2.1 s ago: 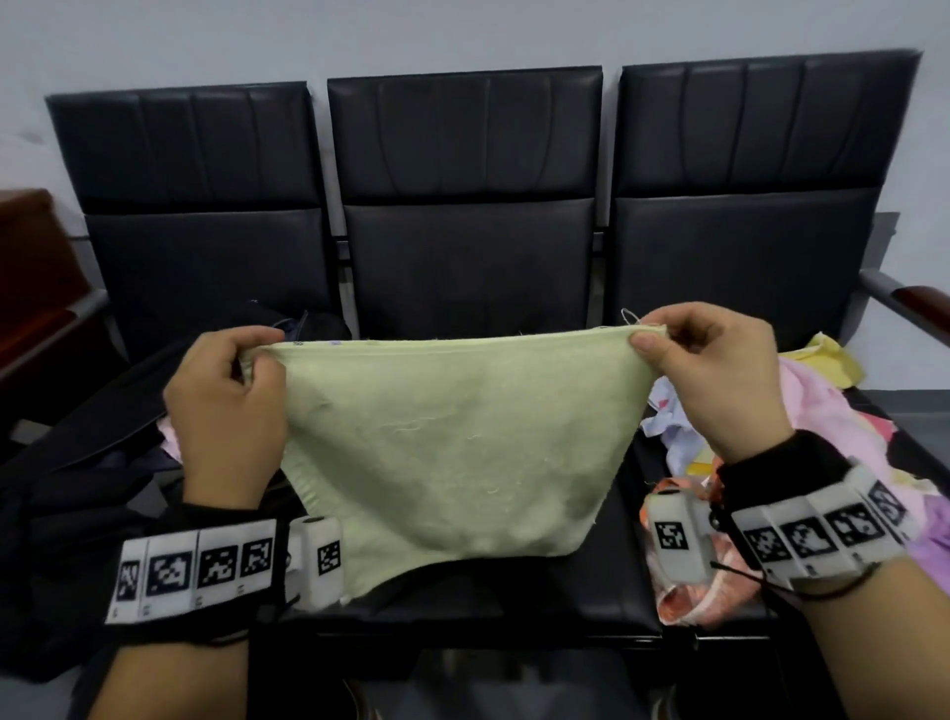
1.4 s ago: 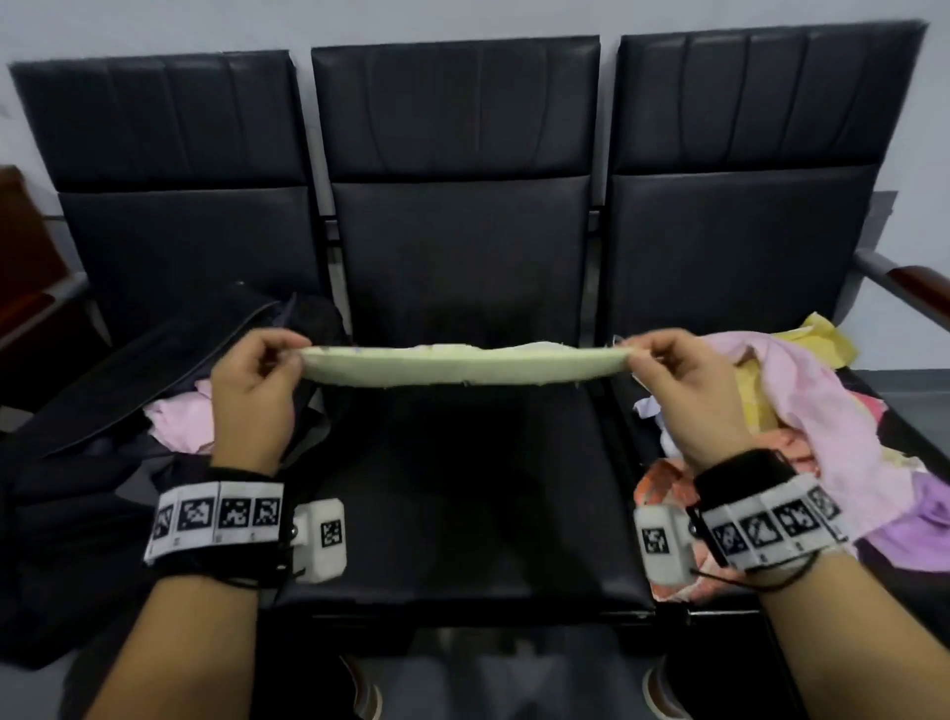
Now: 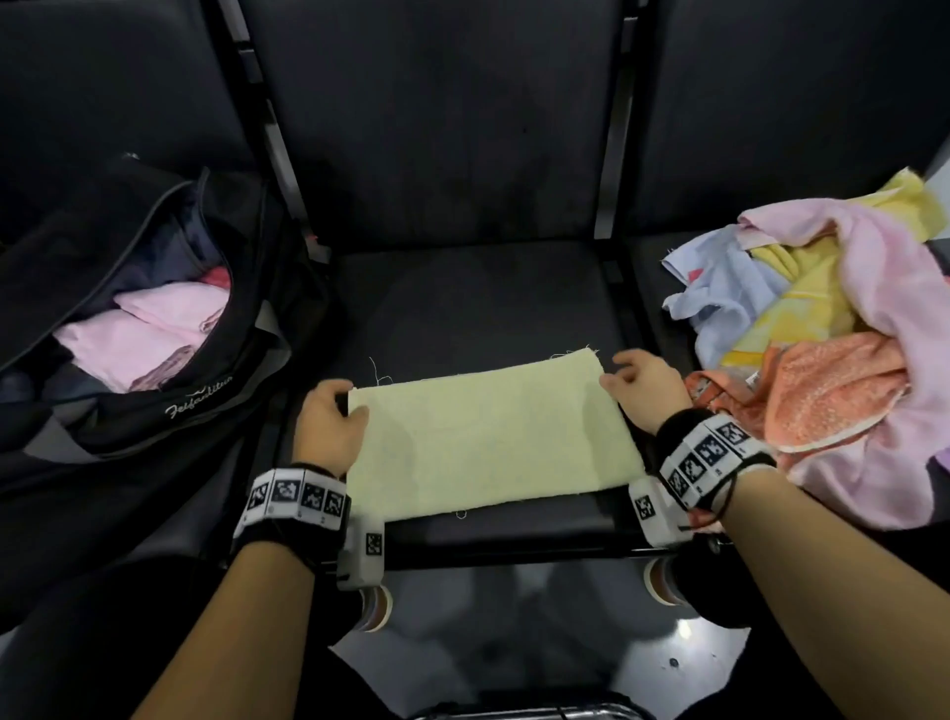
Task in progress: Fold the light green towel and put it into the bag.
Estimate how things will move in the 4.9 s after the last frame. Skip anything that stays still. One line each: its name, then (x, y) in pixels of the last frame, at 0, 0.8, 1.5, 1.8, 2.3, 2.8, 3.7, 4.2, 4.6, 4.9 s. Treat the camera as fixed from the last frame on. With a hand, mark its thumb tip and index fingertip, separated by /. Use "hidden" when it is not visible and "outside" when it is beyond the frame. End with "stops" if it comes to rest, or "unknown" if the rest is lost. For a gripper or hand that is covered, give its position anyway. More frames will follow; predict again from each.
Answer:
light green towel: (487, 438) (518, 457) (445, 460) (448, 460) (452, 457) (453, 447) (475, 464) (477, 462) (478, 479) (466, 482)
left hand: (360, 408)/(353, 389) (393, 454)/(404, 436) (411, 458)/(409, 423) (393, 455)/(406, 419) (424, 470)/(450, 461) (438, 483)/(458, 451) (429, 448)/(428, 446) (426, 445)/(417, 448) (429, 458)/(413, 450) (458, 482)/(457, 402)
right hand: (604, 375)/(611, 360) (632, 403)/(627, 399) (467, 449)/(460, 415) (489, 462)/(474, 442) (505, 516)/(485, 497) (529, 469)/(505, 457) (528, 434)/(533, 425) (516, 426)/(521, 400) (518, 440)/(530, 438) (483, 451)/(495, 426)

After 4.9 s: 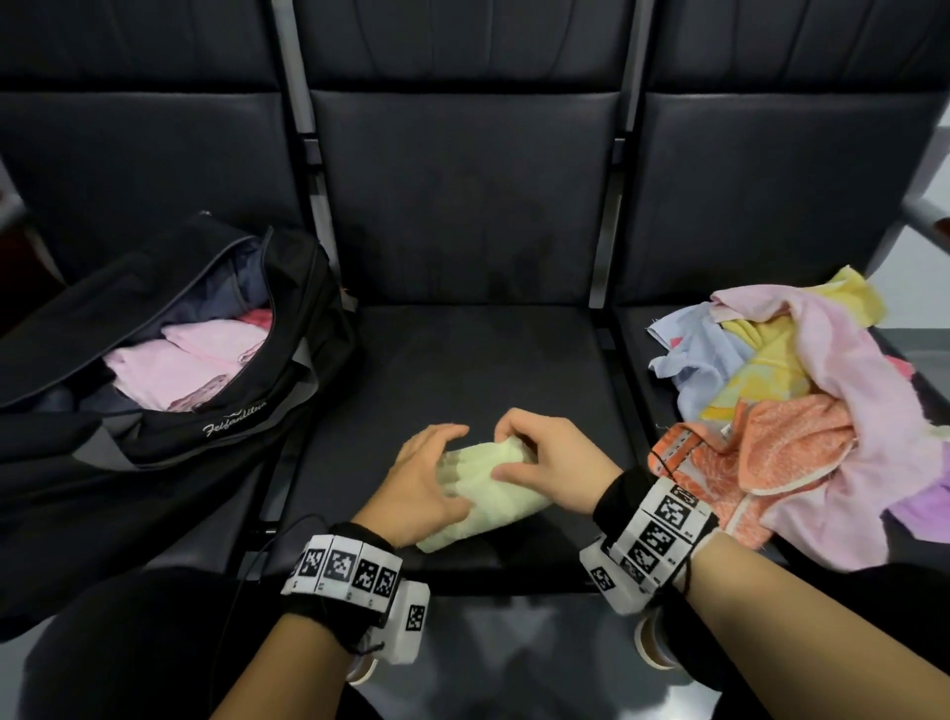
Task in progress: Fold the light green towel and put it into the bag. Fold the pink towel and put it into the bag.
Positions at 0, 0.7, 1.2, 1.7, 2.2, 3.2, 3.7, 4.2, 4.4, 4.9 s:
light green towel: (484, 490) (335, 410) (159, 364) (113, 413) (99, 406) stops
pink towel: (861, 393) (861, 393) (861, 393) (861, 393) (861, 393) (861, 393) (861, 393) (861, 393) outside outside
left hand: (468, 505)/(470, 434) (333, 391)/(331, 364) (139, 344)/(149, 342) (97, 418)/(109, 422) (91, 416)/(85, 408) (292, 359)/(306, 342) (654, 395)/(675, 390) (751, 417)/(756, 418) (738, 389)/(743, 398) (828, 442)/(824, 386)
right hand: (494, 473)/(506, 451) (351, 375)/(368, 332) (183, 369)/(189, 347) (127, 402)/(131, 387) (136, 427)/(124, 406) (362, 377)/(345, 363) (771, 410)/(757, 385) (829, 403)/(817, 375) (863, 405)/(879, 373) (925, 291)/(910, 300)

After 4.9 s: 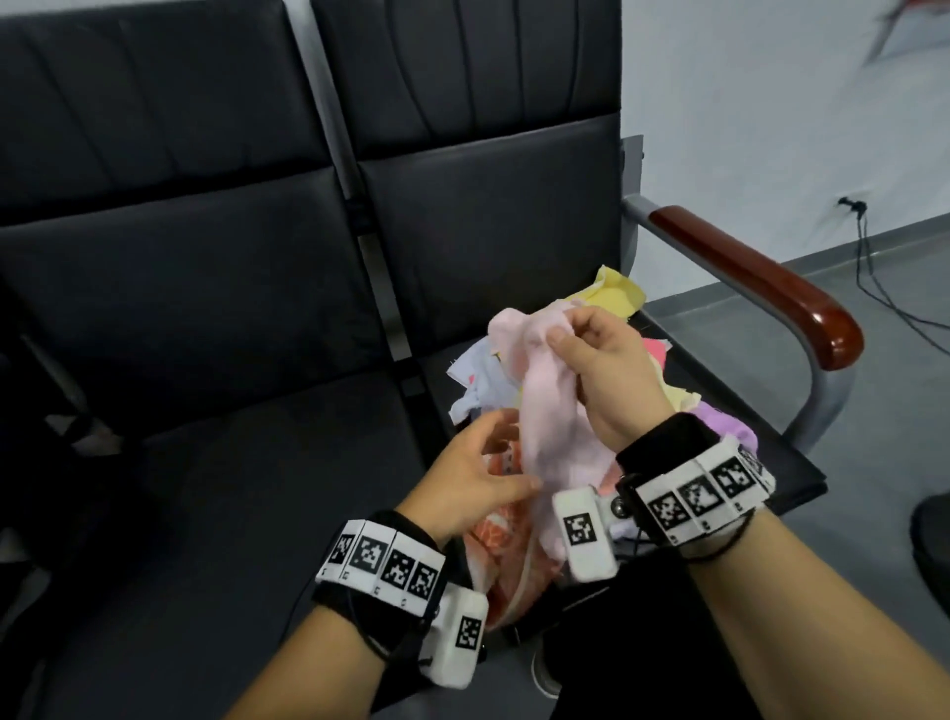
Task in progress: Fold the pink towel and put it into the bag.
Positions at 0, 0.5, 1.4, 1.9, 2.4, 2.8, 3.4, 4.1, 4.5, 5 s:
pink towel: (552, 401) (378, 473) (324, 529) (349, 529) (329, 531) (321, 542) (275, 613) (238, 622) (261, 628) (249, 585)
left hand: (538, 481)/(530, 423) (263, 523)/(289, 517) (123, 635)/(125, 588) (231, 669)/(241, 609) (157, 652)/(167, 666) (203, 656)/(203, 648) outside (87, 663)/(92, 612) (226, 655)/(238, 634) (62, 616)/(61, 618)
right hand: (553, 329)/(550, 337) (380, 469)/(368, 436) (268, 614)/(267, 622) (223, 642)/(209, 603) (288, 591)/(273, 608) (195, 653)/(200, 661) (320, 615)/(315, 622) (233, 588)/(238, 608) (223, 632)/(222, 644) (357, 583)/(355, 594)

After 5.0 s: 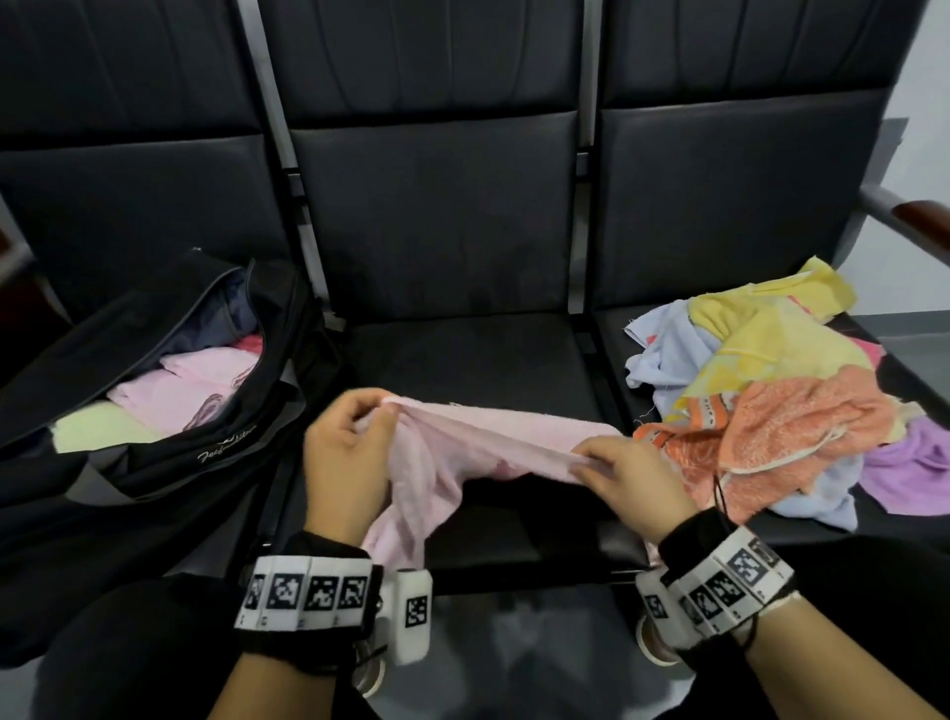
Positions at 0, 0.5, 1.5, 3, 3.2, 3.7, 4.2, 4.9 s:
pink towel: (475, 445) (458, 419) (491, 502) (433, 474) (416, 459) (414, 409) (426, 403) (435, 291)
left hand: (387, 409)/(400, 405) (259, 345)/(268, 338) (479, 431)/(482, 406) (325, 371)/(338, 352) (276, 377)/(288, 349) (190, 331)/(205, 302) (164, 317)/(174, 284) (214, 285)/(226, 261)
right hand: (572, 468)/(572, 475) (633, 401)/(634, 409) (508, 448)/(499, 455) (556, 518)/(558, 508) (563, 495)/(584, 489) (603, 313)/(607, 317) (642, 289)/(646, 261) (647, 236)/(638, 235)

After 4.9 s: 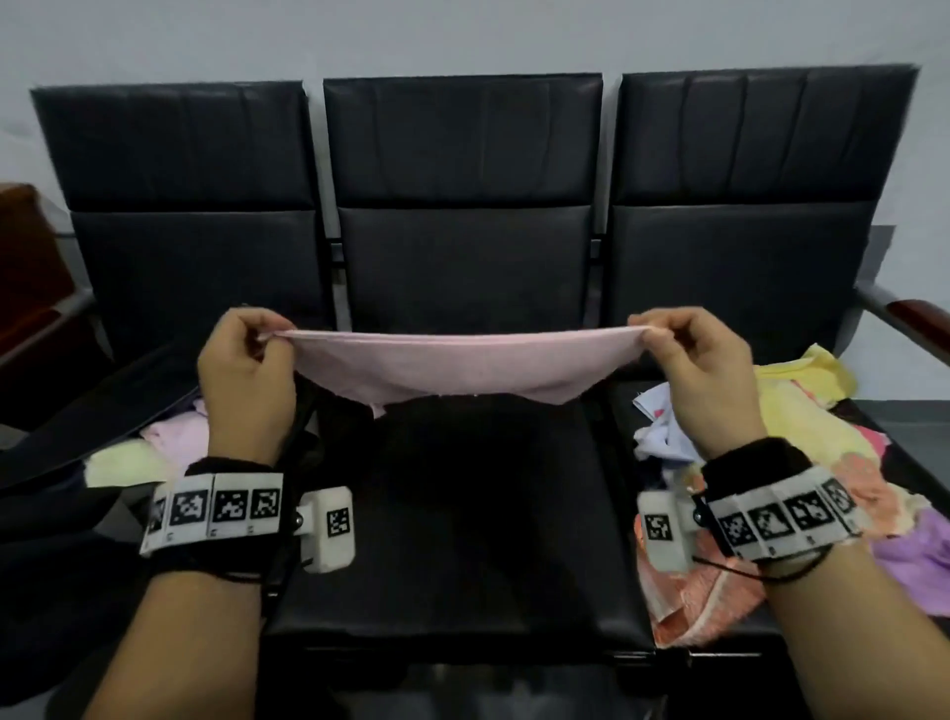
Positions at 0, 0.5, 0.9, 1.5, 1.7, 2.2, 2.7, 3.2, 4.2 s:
pink towel: (463, 365) (476, 533) (482, 519) (482, 517) (481, 516) (503, 540) (432, 544) (436, 536) (437, 522)
left hand: (273, 348)/(287, 329) (328, 544)/(341, 543) (344, 484)/(354, 468) (369, 478)/(365, 459) (371, 523)/(379, 505) (387, 548)/(400, 535) (386, 515)/(395, 512) (391, 533)/(408, 499) (412, 564)/(431, 540)
right hand: (652, 330)/(644, 329) (615, 510)/(612, 512) (611, 463)/(608, 455) (584, 473)/(593, 460) (578, 499)/(586, 499) (600, 511)/(596, 506) (419, 508)/(423, 488) (476, 529)/(459, 513) (500, 557)/(477, 543)

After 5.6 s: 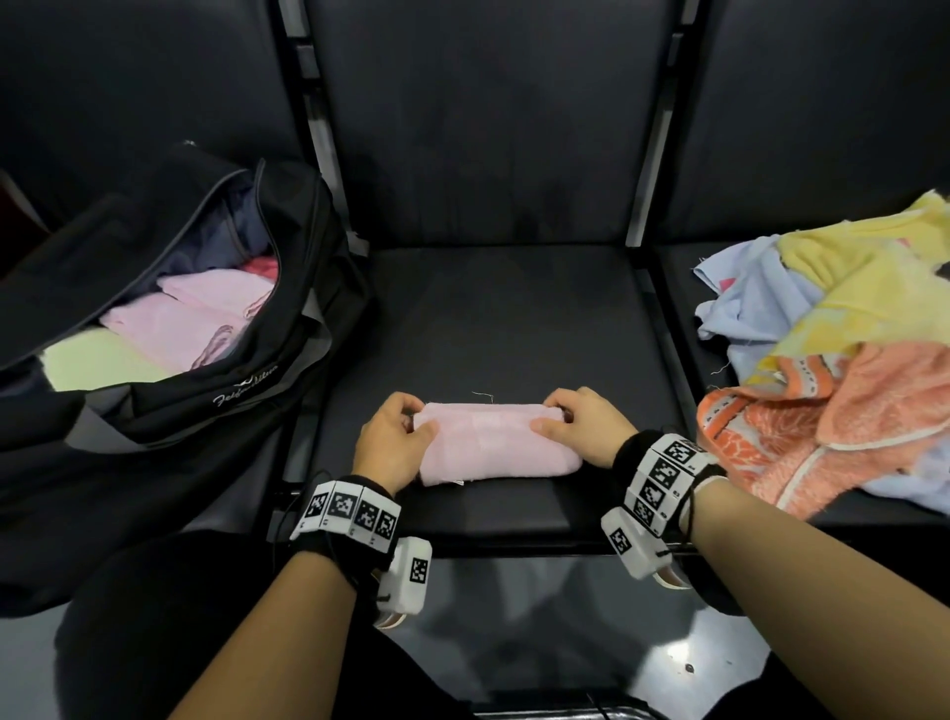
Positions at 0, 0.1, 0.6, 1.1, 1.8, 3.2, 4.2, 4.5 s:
pink towel: (496, 442) (499, 445) (480, 444) (370, 385) (126, 297) (73, 359) (26, 409) outside
black duffel bag: (166, 379) (166, 379) (166, 379) (166, 379) (166, 379) (167, 349) (97, 351) (128, 352)
left hand: (431, 422)/(428, 413) (434, 427)/(434, 416) (498, 455)/(497, 382) (381, 368)/(369, 335) outside outside outside outside
right hand: (533, 423)/(542, 416) (537, 425)/(547, 422) (482, 432)/(484, 399) (373, 381)/(381, 319) (133, 288)/(131, 255) (67, 349)/(82, 334) (74, 433)/(27, 423) (32, 400)/outside

